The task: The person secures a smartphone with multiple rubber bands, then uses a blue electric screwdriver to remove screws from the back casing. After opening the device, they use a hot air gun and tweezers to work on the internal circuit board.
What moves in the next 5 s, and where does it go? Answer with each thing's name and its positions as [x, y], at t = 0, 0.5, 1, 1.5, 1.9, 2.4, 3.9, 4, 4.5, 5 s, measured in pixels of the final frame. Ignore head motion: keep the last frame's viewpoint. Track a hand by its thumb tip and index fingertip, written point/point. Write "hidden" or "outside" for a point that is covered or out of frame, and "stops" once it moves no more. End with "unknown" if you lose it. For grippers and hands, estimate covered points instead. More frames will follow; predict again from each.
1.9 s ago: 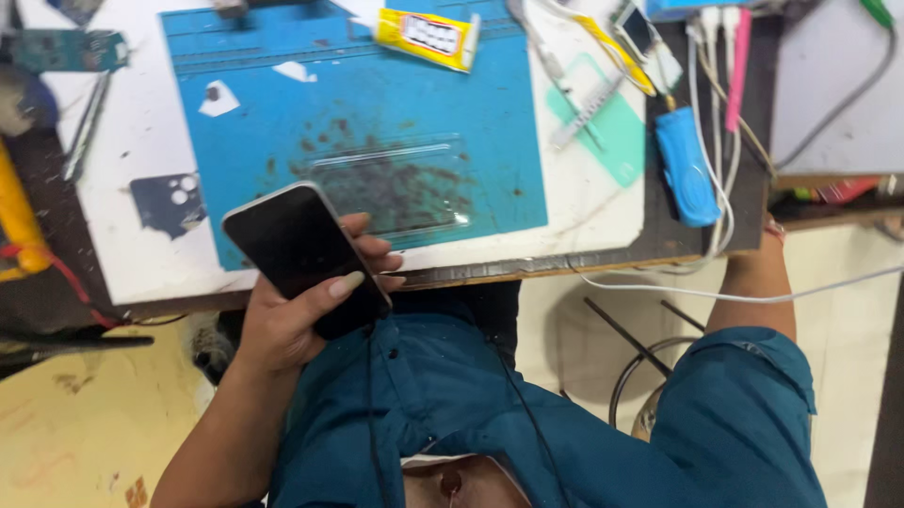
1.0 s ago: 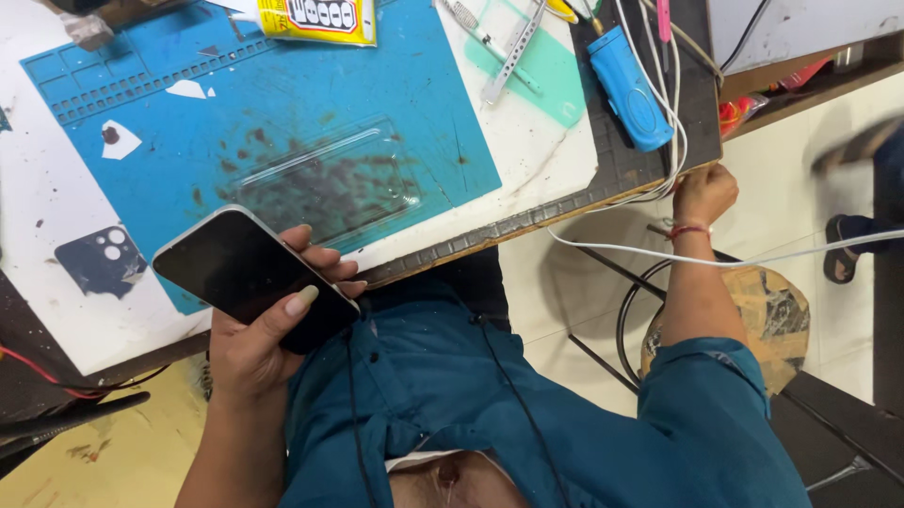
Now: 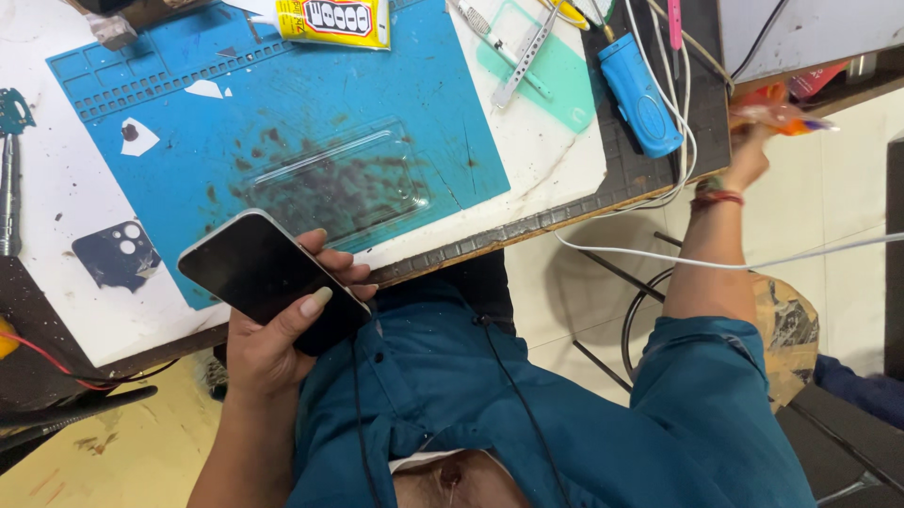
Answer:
plastic bag of rubber bands: [774, 114] [788, 122] [754, 114] [762, 122] [780, 126] [777, 124] [753, 121] [753, 121] [749, 113] [744, 125]
left hand: [320, 299]/[315, 237] [323, 300]/[319, 234] [322, 294]/[319, 230] [318, 296]/[314, 229] [327, 295]/[323, 229] [326, 296]/[323, 232] [323, 293]/[330, 226] [322, 292]/[330, 225] [323, 294]/[326, 228] [326, 294]/[329, 233]
right hand: [768, 104]/[748, 101] [796, 98]/[779, 96] [711, 107]/[710, 106] [730, 101]/[717, 120] [810, 116]/[788, 114] [783, 140]/[769, 125] [693, 77]/[685, 76] [691, 77]/[684, 76] [719, 94]/[712, 92] [746, 150]/[735, 133]

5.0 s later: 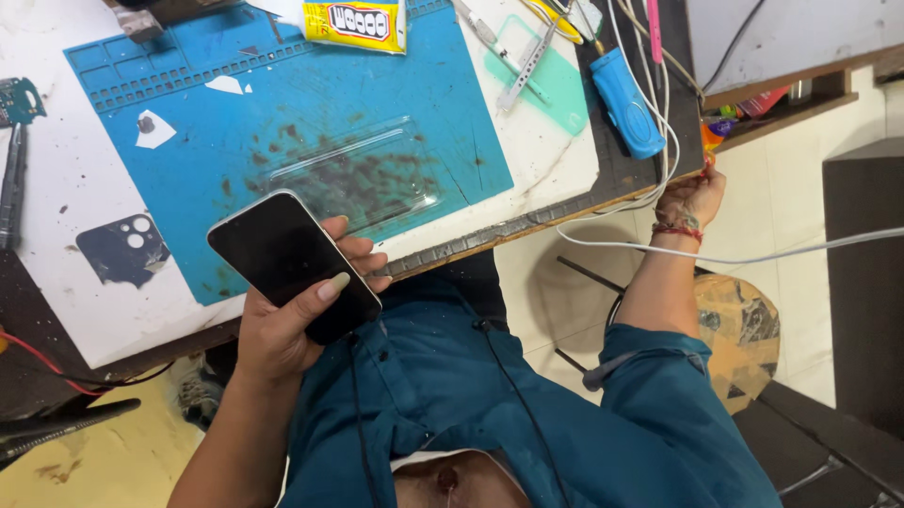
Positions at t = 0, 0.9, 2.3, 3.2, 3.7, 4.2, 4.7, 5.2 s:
white smartphone: [294, 267] [276, 293] [269, 196] [246, 235] [237, 212] [245, 220] [197, 259] [160, 199]
bunch of colorful rubber bands: hidden [442, 51] [382, 73] [349, 65] stops
pink rubber band: hidden hidden hidden [329, 181] [292, 181] [302, 199] [319, 216] [304, 187]
long white cable: [727, 260] [475, 194] [637, 300] [637, 300] [628, 378] [650, 258] stops
left hand: [336, 282]/[338, 224] [301, 297]/[307, 239] [299, 205]/[289, 137] [269, 266]/[296, 198] [272, 229]/[277, 165] [275, 247]/[289, 181] [225, 282]/[249, 213] [190, 210]/[168, 129]
right hand: [717, 156]/[707, 140] [461, 42]/[444, 38] [408, 51]/[407, 45] [348, 158]/[337, 160] [865, 486]/[773, 453] [445, 284]/[438, 231] [375, 183]/[348, 197] [309, 187]/[300, 133]

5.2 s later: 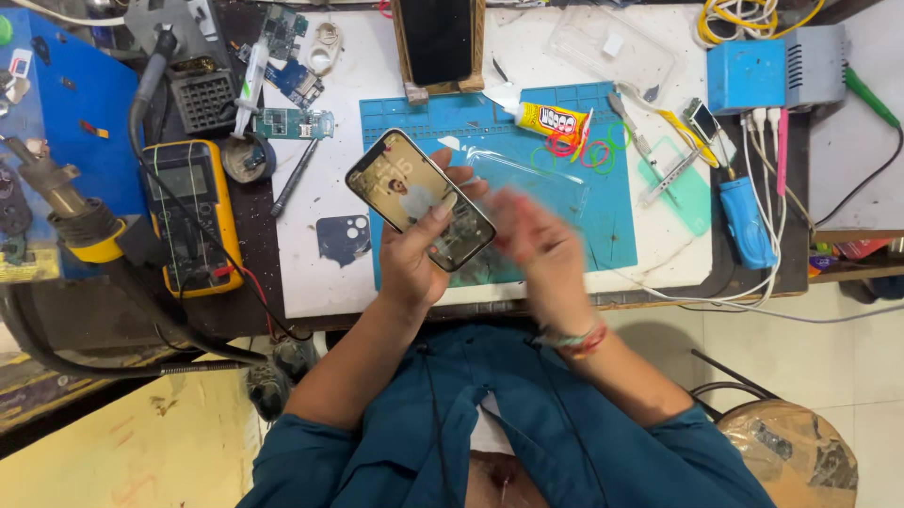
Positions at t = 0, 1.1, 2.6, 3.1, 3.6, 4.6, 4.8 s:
white smartphone: [421, 199] [467, 243] [473, 245] [503, 255] [481, 262] [471, 190] [481, 193]
pink rubber band: [511, 219] [521, 246] [492, 227] [511, 231] [513, 236] [463, 142] [459, 149]
left hand: [445, 211]/[441, 157] [459, 263]/[481, 233] [463, 237]/[475, 220] [481, 254]/[494, 238] [488, 241]/[495, 229] [433, 171]/[450, 150] [432, 187]/[420, 142]
right hand: [526, 218]/[516, 183] [509, 263]/[511, 243] [497, 237]/[497, 162] [492, 202]/[470, 167] [513, 240]/[497, 178] [513, 199]/[492, 181] [546, 191]/[499, 185]

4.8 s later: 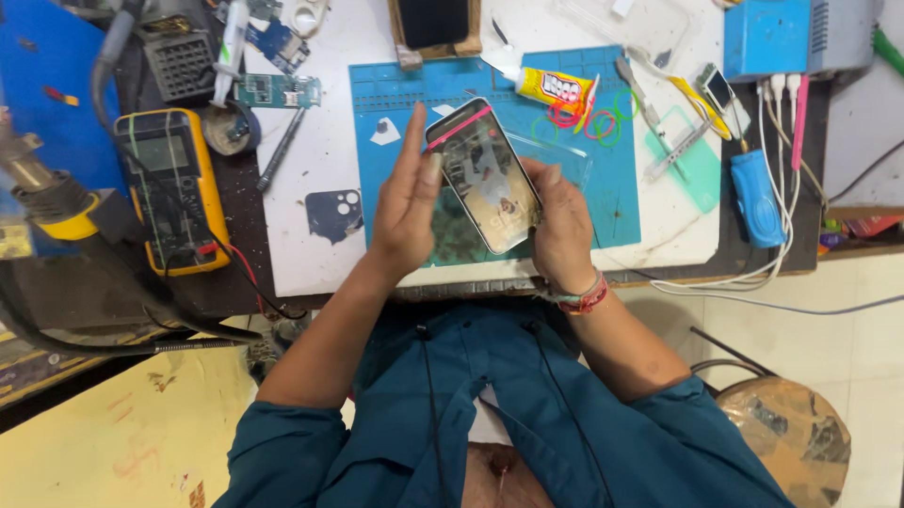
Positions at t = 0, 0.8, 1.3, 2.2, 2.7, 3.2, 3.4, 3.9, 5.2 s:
white smartphone: [483, 176] [476, 196] [450, 210] [465, 219] [465, 219] [465, 219] [463, 219] [467, 232] [473, 271]
pink rubber band: [459, 127] [433, 165] [403, 207] [417, 225] [417, 225] [417, 225] hidden hidden hidden
green rubber band: hidden hidden hidden [639, 117] [483, 176] [532, 202] [568, 197] [527, 210] [487, 247]
clear phone case: [534, 167] [534, 167] [534, 142] [529, 150] stops
left hand: [431, 166]/[418, 116] [452, 204]/[468, 201] [433, 229]/[450, 224] [439, 238]/[449, 226] [488, 191]/[498, 178] [510, 239]/[509, 214] [501, 248]/[479, 175] [492, 258]/[487, 189] [490, 290]/[481, 210]
right hand: [554, 172]/[504, 162] [565, 165]/[507, 165] [530, 188]/[543, 165] [635, 128]/[647, 122] [515, 189]/[512, 168] [520, 231]/[521, 199] [524, 226]/[574, 148] [502, 240]/[525, 180] [554, 202]/[532, 154]

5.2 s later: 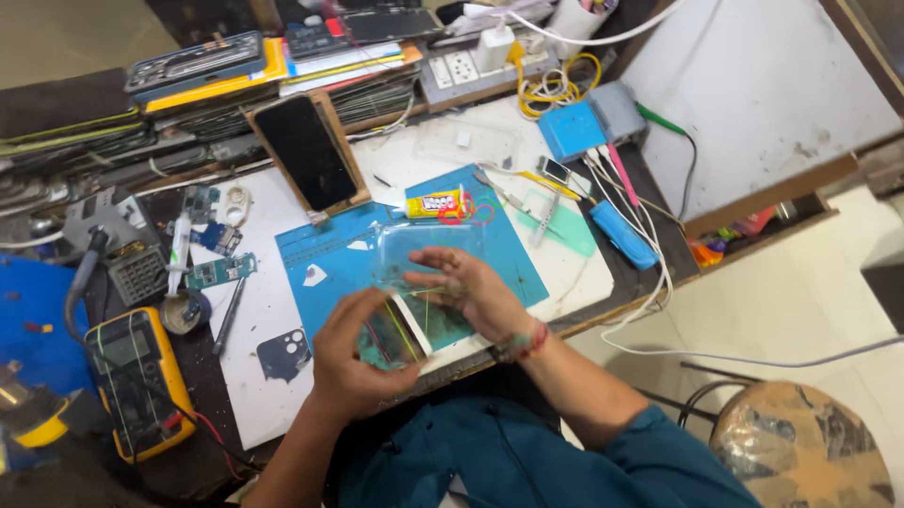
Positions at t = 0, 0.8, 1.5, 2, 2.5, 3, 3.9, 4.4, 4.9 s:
white smartphone: [390, 336] [370, 274] [371, 302] [387, 317] [388, 298] [363, 316] [397, 309] stops
pink rubber band: hidden [402, 319] hidden hidden hidden [407, 318] [433, 296] [433, 296] [441, 299]
green rubber band: [410, 322] [385, 268] [393, 284] [428, 308] [400, 288] [326, 313] [360, 315] hidden hidden
pink rubber band: hidden hidden hidden hidden hidden hidden [465, 218] [452, 317] [479, 278]
left hand: [421, 355]/[388, 291] [407, 283]/[363, 235] [407, 317]/[367, 268] [428, 348]/[398, 259] [410, 321]/[375, 262] [357, 335]/[350, 313] [412, 336]/[414, 312] [410, 318]/[411, 310] [415, 341]/[400, 279]
right hand: [444, 269]/[424, 243] [430, 294]/[442, 237] [421, 308]/[417, 287] [434, 267]/[427, 276] [455, 233]/[449, 243] [474, 203]/[473, 193] [473, 213]/[474, 211] [466, 317]/[461, 324] [457, 300]/[466, 250]

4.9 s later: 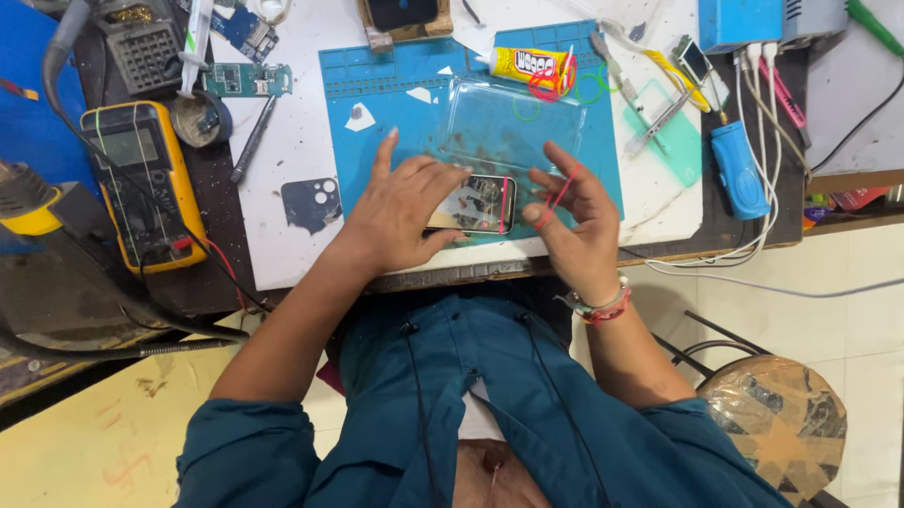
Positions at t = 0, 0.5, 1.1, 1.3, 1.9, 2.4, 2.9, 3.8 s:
white smartphone: [455, 202] [470, 210] [427, 150] [466, 193] [480, 232] [460, 157] [462, 231] [430, 214]
pink rubber band: [504, 205] [522, 218] [425, 97] [501, 188] [521, 239] [480, 131] [507, 242] [430, 170]
green rubber band: hidden hidden [425, 216] hidden hidden hidden hidden [441, 269]
pink rubber band: [559, 195] [498, 230] [531, 210] [484, 200] [490, 231] [472, 161] [479, 232] [428, 199]
left hand: [459, 242]/[463, 166] [457, 225]/[476, 198] [457, 162]/[448, 124] [476, 234]/[476, 168] [477, 254]/[478, 190] [484, 201]/[456, 133] [455, 267]/[474, 201] [453, 216]/[429, 183]
right hand: [525, 213]/[555, 154] [484, 227]/[491, 215] [624, 261]/[607, 175] [521, 258]/[548, 157] [517, 174]/[497, 169] [505, 224]/[534, 125] [510, 206]/[502, 203] [486, 190]/[492, 179]

